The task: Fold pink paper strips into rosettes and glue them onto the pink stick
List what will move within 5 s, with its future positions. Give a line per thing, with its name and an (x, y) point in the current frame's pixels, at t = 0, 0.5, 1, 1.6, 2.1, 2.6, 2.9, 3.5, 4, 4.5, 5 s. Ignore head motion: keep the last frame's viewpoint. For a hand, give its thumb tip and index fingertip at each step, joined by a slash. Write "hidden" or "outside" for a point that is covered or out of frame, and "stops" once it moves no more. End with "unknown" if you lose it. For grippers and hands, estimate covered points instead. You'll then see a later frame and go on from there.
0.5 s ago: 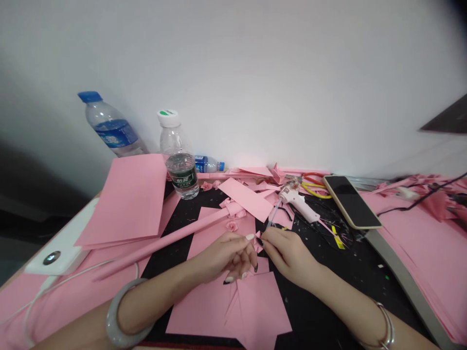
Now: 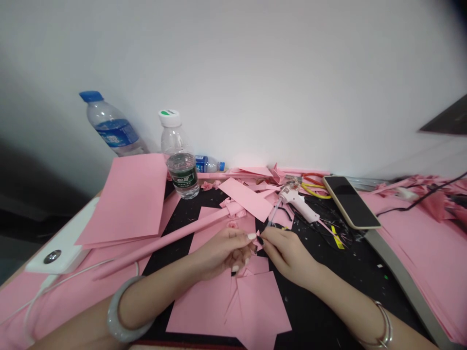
small pink paper rosette: (258, 241) (255, 240) (253, 241) (253, 238) (255, 238) (256, 237) (254, 235) (252, 236) (252, 237) (251, 240) (250, 234)
left hand: (256, 234)/(254, 252) (258, 235)/(251, 252) (256, 242)/(248, 251) (248, 240)/(247, 256) (250, 239)/(254, 246) (255, 235)/(257, 233) (259, 241)/(255, 234) (256, 242)/(257, 232) (256, 239)/(255, 233) (255, 244)/(258, 240) (256, 235)/(250, 234)
right hand: (264, 240)/(267, 253) (264, 242)/(261, 251) (265, 241)/(262, 251) (259, 237)/(269, 255) (260, 233)/(267, 248) (261, 235)/(268, 248) (262, 238)/(269, 251) (263, 240)/(262, 249) (262, 240)/(262, 250) (261, 240)/(263, 250) (261, 242)/(256, 241)

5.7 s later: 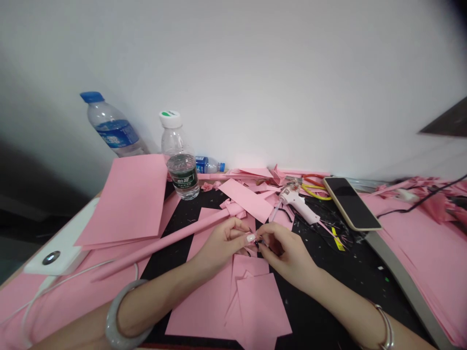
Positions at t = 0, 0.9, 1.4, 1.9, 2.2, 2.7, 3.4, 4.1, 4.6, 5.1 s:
left hand: (258, 236)/(251, 234) (257, 237)/(252, 237) (254, 237)/(260, 236) (257, 238)/(257, 237) (255, 235)/(255, 237) (255, 234)/(254, 238) (255, 236)/(255, 241) (256, 237)/(256, 241) (257, 238)/(257, 243) (262, 253)/(259, 248)
right hand: (262, 242)/(258, 238) (263, 244)/(258, 242) (266, 245)/(258, 242) (267, 245)/(259, 242) (265, 243)/(258, 239) (265, 245)/(256, 241) (267, 252)/(255, 246) (265, 251)/(257, 245) (264, 250)/(255, 248) (265, 252)/(254, 250)

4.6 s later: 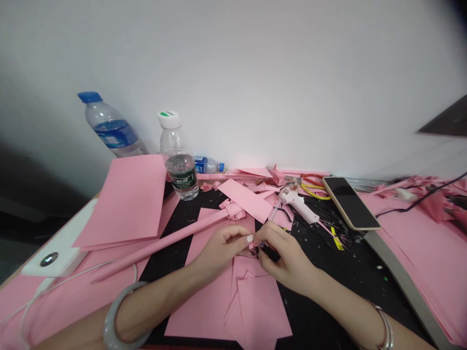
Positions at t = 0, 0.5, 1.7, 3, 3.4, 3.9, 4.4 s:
left hand: (256, 238)/(256, 243) (262, 253)/(259, 248) (259, 252)/(250, 242) (261, 261)/(251, 249) (262, 258)/(253, 247) (256, 246)/(248, 240) (255, 252)/(250, 246)
right hand: (263, 250)/(254, 248) (264, 252)/(254, 250) (265, 240)/(260, 248) (260, 241)/(271, 256) (267, 234)/(263, 240) (262, 240)/(253, 238) (261, 240)/(255, 245)

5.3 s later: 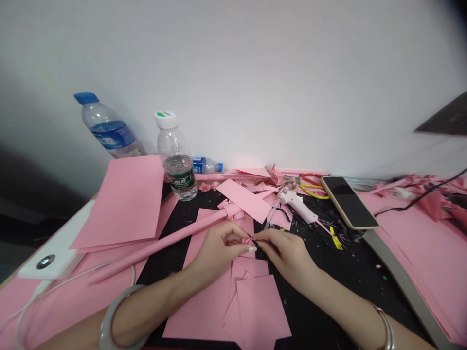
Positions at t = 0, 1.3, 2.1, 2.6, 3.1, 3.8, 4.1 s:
left hand: (253, 248)/(248, 243) (255, 254)/(248, 247) (254, 245)/(252, 236) (251, 254)/(254, 248) (253, 255)/(250, 254) (257, 256)/(244, 247) (256, 251)/(242, 243)
right hand: (260, 240)/(254, 241) (260, 244)/(255, 251) (259, 242)/(254, 246) (256, 247)/(254, 249) (259, 244)/(262, 252) (264, 241)/(256, 241) (263, 244)/(249, 239)

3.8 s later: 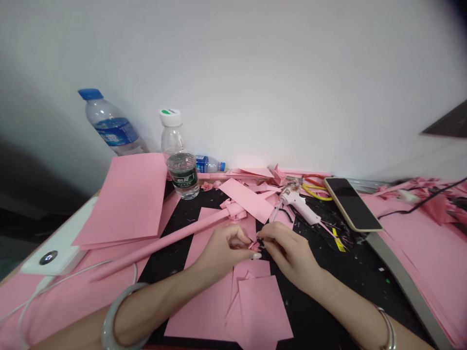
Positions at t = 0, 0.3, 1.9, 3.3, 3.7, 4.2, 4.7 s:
small pink paper rosette: (255, 247) (252, 242) (254, 250) (251, 238) (254, 247) (255, 249) (258, 251)
thin metal needle tool: (255, 242) (252, 237) (254, 246) (258, 229) hidden hidden hidden
left hand: (260, 257)/(247, 248) (259, 251)/(245, 243) (256, 257)/(250, 258) (257, 244)/(252, 237) (257, 254)/(255, 246) (258, 257)/(250, 251) (260, 259)/(254, 256)
right hand: (267, 242)/(259, 241) (267, 245)/(253, 239) (262, 247)/(256, 251) (273, 235)/(261, 231) (259, 244)/(261, 249) stops

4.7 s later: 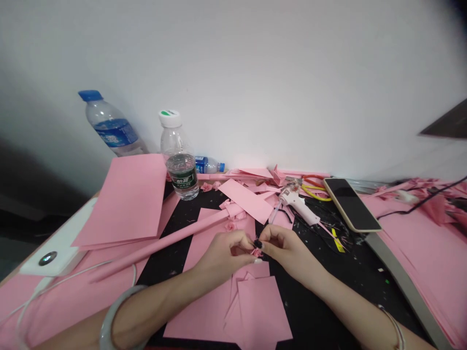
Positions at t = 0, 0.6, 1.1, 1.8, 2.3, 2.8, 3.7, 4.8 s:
small pink paper rosette: (257, 252) (253, 248) (253, 251) (249, 234) (251, 244) (254, 250) (249, 242) (252, 249)
thin metal needle tool: hidden (251, 242) (252, 245) (256, 227) hidden hidden hidden hidden
left hand: (259, 259)/(253, 257) (255, 253)/(251, 254) (254, 255)/(254, 256) (253, 238)/(248, 234) (252, 252)/(255, 245) (255, 256)/(255, 256) (254, 248)/(247, 243) (254, 254)/(250, 251)
right hand: (258, 241)/(262, 247) (263, 244)/(251, 244) (260, 244)/(258, 253) (274, 233)/(258, 229) (259, 244)/(255, 244) (260, 242)/(264, 250) (266, 247)/(250, 241) (261, 244)/(254, 247)

